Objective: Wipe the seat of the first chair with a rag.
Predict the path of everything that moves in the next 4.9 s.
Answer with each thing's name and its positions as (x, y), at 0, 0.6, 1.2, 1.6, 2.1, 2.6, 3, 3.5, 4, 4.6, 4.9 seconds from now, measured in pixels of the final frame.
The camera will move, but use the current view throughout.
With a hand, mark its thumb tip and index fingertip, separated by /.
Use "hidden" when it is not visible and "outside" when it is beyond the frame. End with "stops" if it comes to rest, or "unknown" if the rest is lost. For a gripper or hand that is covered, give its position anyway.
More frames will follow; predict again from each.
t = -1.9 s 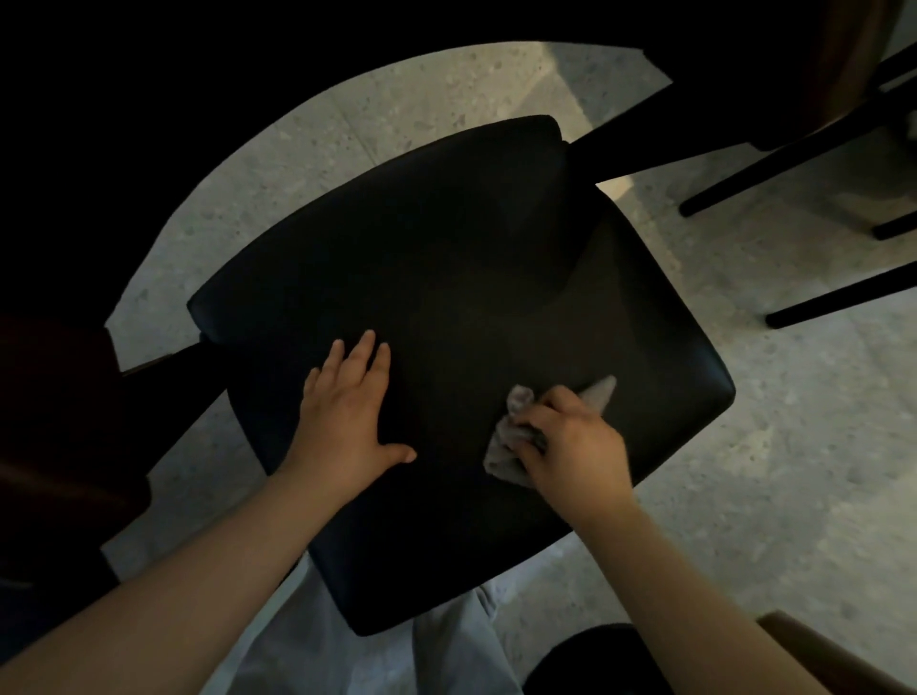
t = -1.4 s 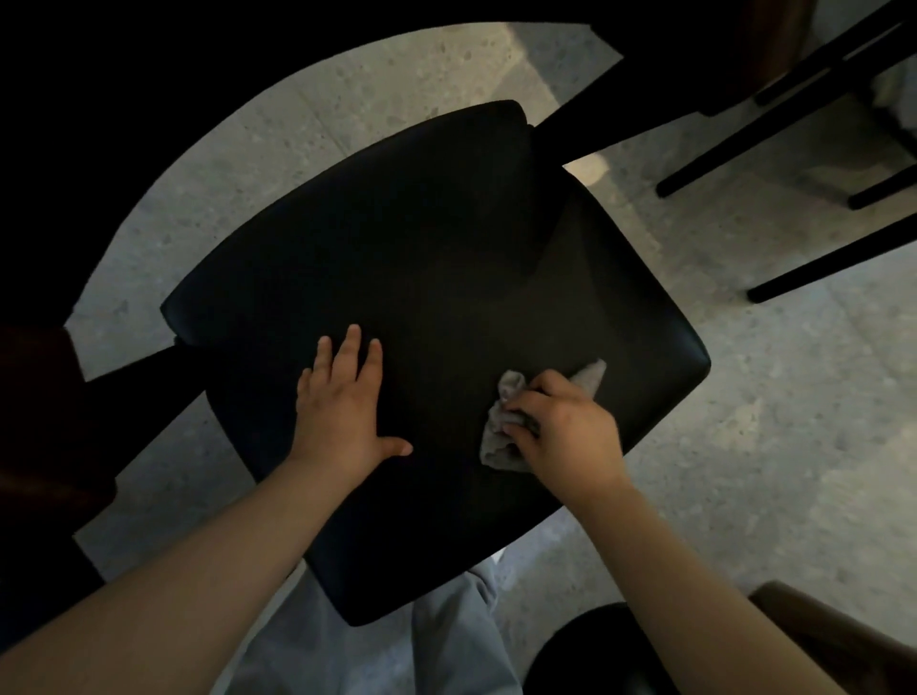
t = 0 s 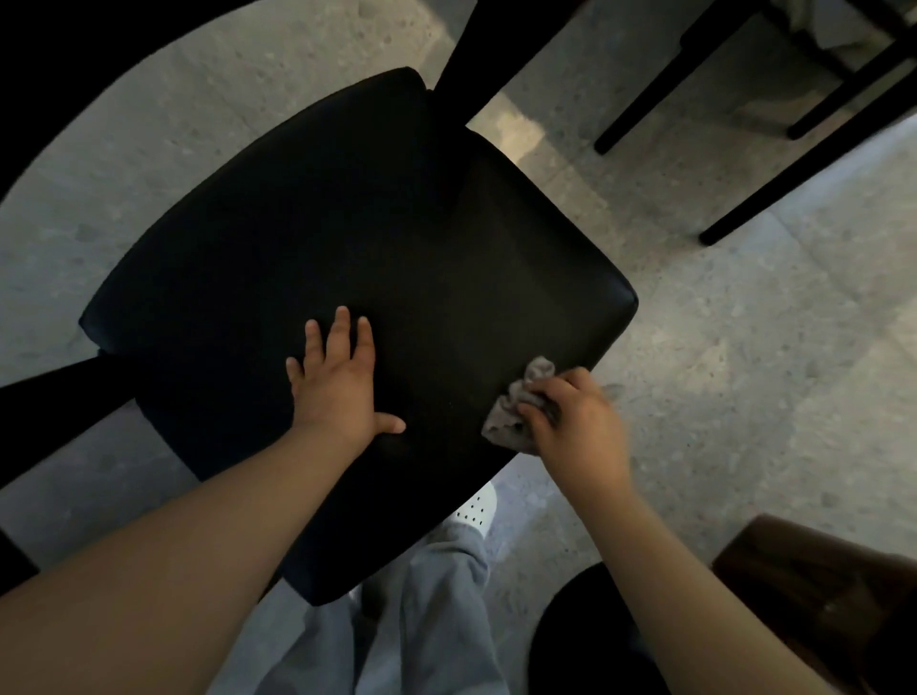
gray rag: (523, 408) (481, 427) (519, 477) (536, 382) (586, 399) (527, 472) (575, 365) (555, 407) (440, 525) (426, 534) (456, 472)
left hand: (399, 424)/(364, 314) (398, 423)/(363, 313) (399, 423)/(362, 312) (411, 432)/(393, 328) (431, 471)/(425, 362) (432, 470)/(425, 361) (432, 472)/(425, 364) (431, 472)/(424, 363) (368, 542)/(358, 436) (314, 566)/(308, 464) (318, 562)/(309, 463)
right hand: (523, 403)/(530, 388) (478, 434)/(475, 414) (525, 466)/(529, 451) (545, 379)/(554, 361) (606, 388)/(618, 375) (540, 459)/(551, 445) (566, 354)/(585, 348) (563, 402)/(573, 392) (458, 510)/(466, 503) (441, 523)/(447, 513) (456, 464)/(470, 460)

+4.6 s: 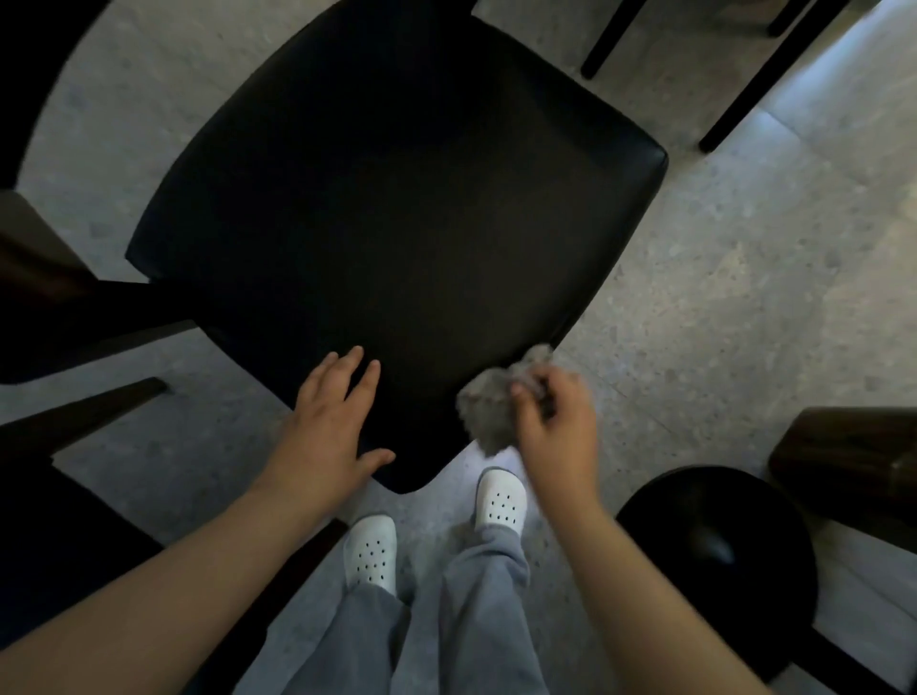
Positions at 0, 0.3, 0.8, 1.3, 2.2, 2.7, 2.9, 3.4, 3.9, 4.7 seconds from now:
gray rag: (502, 401) (521, 339) (544, 311) (517, 196) (388, 333) (350, 340) (327, 445) (360, 475) (371, 505) (243, 576)
left hand: (397, 447)/(375, 351) (400, 444)/(375, 349) (401, 438)/(375, 348) (384, 417)/(363, 350) (307, 446)/(286, 400) (268, 483)/(246, 441) (262, 480)/(241, 440) (285, 477)/(262, 436) (291, 490)/(273, 451) (108, 684)/(118, 611)
right hand: (515, 387)/(519, 378) (519, 331)/(532, 326) (550, 301)/(560, 292) (512, 198)/(546, 165) (375, 326)/(387, 305) (333, 339)/(341, 310) (312, 440)/(309, 411) (360, 476)/(370, 443) (382, 496)/(385, 476) (249, 571)/(256, 516)

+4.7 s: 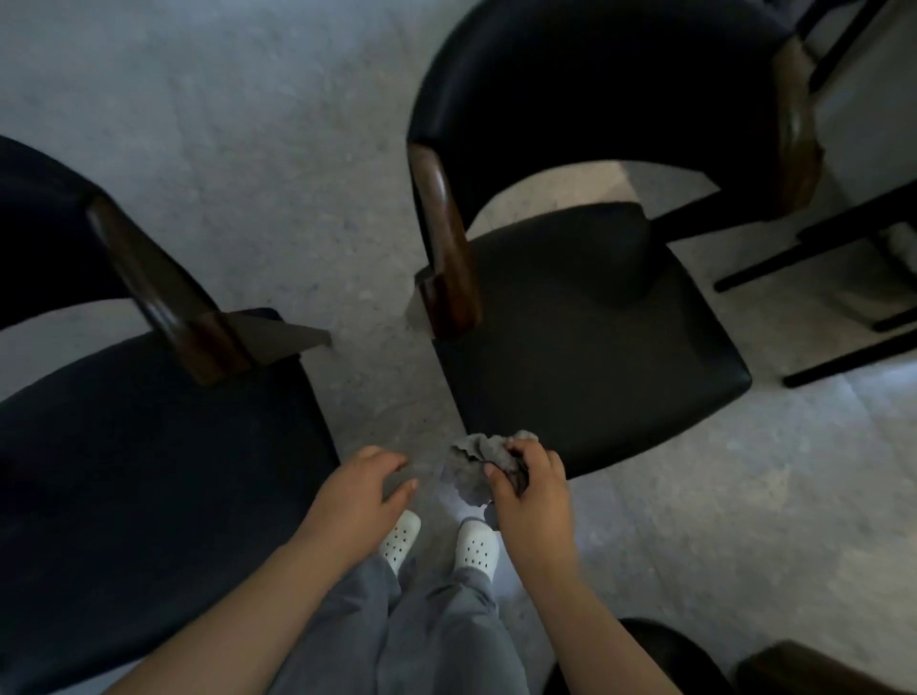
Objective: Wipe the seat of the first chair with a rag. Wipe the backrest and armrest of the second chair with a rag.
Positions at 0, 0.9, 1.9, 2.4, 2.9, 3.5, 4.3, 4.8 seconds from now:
gray rag: (487, 466) (263, 435) outside (12, 416) (136, 371) (181, 360) (145, 307) (6, 262)
left hand: (416, 477)/(411, 452) (157, 534)/(161, 491) outside outside (111, 351)/(128, 352) (151, 328)/(185, 335) (132, 276)/(140, 284) outside/(10, 255)
right hand: (493, 465)/(502, 445) (272, 441)/(258, 395) outside (84, 327)/(74, 302) (198, 317)/(194, 309) (184, 316)/(197, 321) (170, 290)/(189, 302) (140, 216)/(134, 216)

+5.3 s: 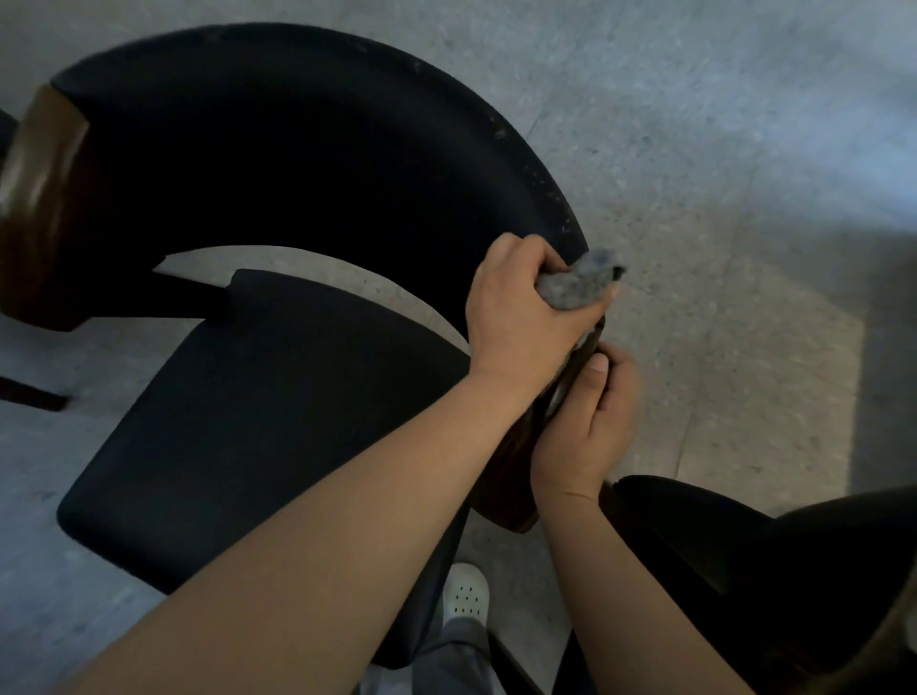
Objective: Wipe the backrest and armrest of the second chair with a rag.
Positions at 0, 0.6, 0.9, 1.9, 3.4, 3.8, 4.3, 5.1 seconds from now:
gray rag: (573, 291) (554, 304) (550, 308) (482, 346) (495, 280) (444, 345) (550, 221) (496, 225)
left hand: (622, 285)/(561, 283) (569, 284)/(543, 271) (567, 286)/(537, 277) (488, 326)/(469, 321) (496, 259)/(482, 269) (441, 326)/(435, 327) (579, 207)/(540, 197) (506, 198)/(494, 220)
right hand: (604, 362)/(583, 345) (604, 362)/(582, 348) (605, 363)/(583, 346) (603, 362)/(586, 345) (617, 314)/(582, 327) stops

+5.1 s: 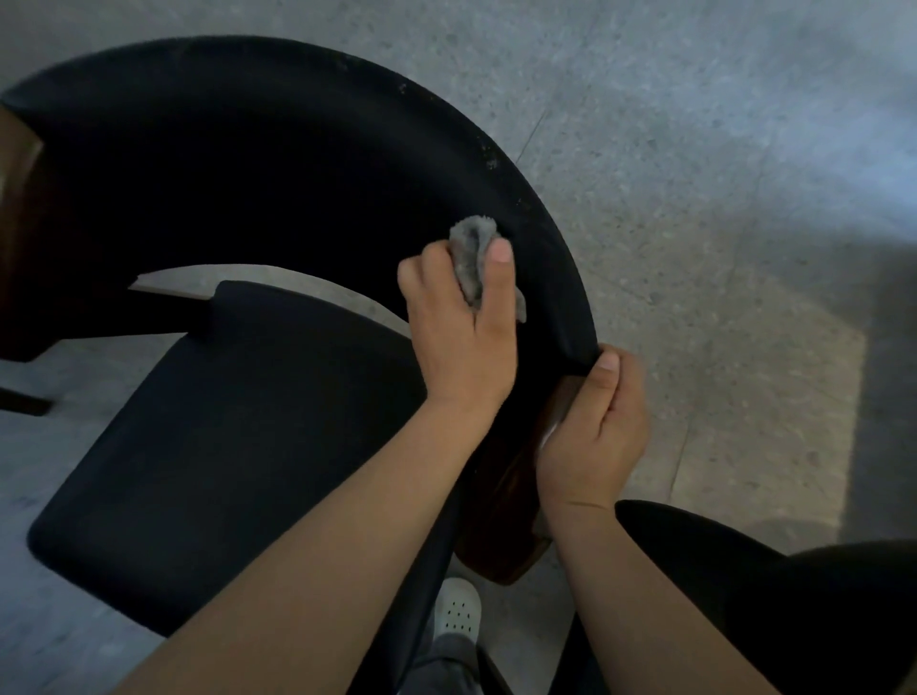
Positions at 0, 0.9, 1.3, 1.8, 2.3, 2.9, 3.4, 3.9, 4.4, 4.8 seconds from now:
gray rag: (483, 267) (420, 368) (524, 266) (482, 235) (511, 235) (422, 306) (419, 255) (498, 167) (437, 197) (395, 268)
left hand: (493, 242)/(482, 258) (414, 347)/(410, 357) (540, 240)/(514, 235) (491, 210)/(465, 221) (518, 219)/(492, 240) (419, 292)/(418, 301) (410, 230)/(409, 250) (520, 148)/(477, 156) (468, 174)/(421, 197) (393, 248)/(385, 268)
right hand: (614, 361)/(572, 369) (613, 362)/(571, 370) (614, 358)/(576, 377) (614, 362)/(571, 377) (611, 362)/(566, 368) (572, 242)/(552, 259) (572, 251)/(562, 257) stops

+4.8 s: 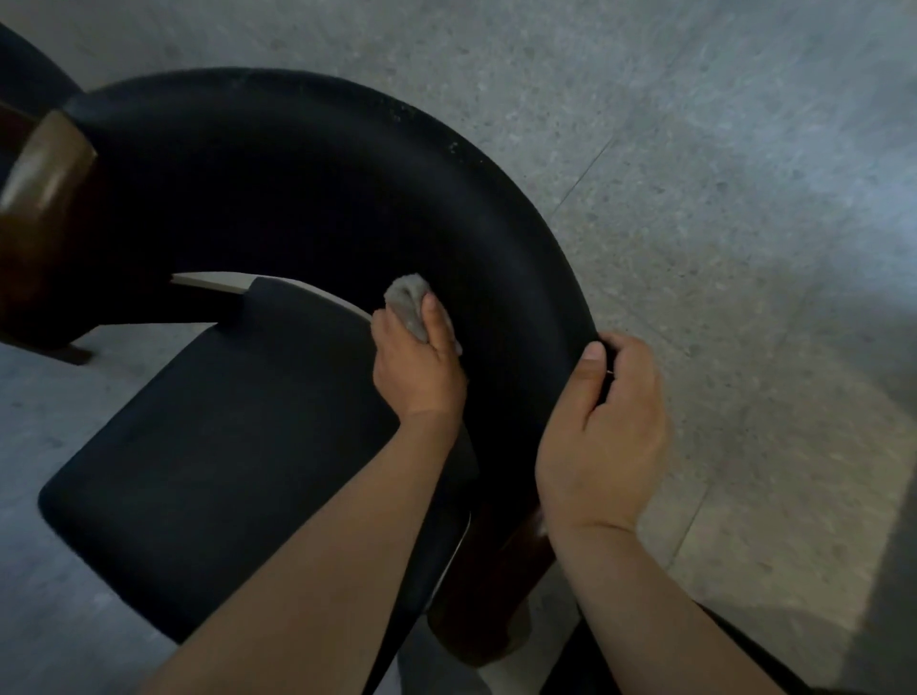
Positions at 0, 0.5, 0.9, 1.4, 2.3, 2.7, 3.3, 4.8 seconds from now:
gray rag: (420, 311) (406, 351) (473, 234) (432, 275) (392, 337) (494, 166) (429, 217) (404, 265)
left hand: (421, 294)/(411, 306) (407, 337)/(398, 343) (491, 236)/(462, 228) (437, 270)/(432, 277) (395, 337)/(395, 336) (504, 183)/(486, 168) (438, 219)/(426, 234) (408, 246)/(397, 262)
right hand: (602, 350)/(591, 346) (601, 342)/(589, 339) (581, 272)/(568, 292) (583, 275)/(567, 295) stops

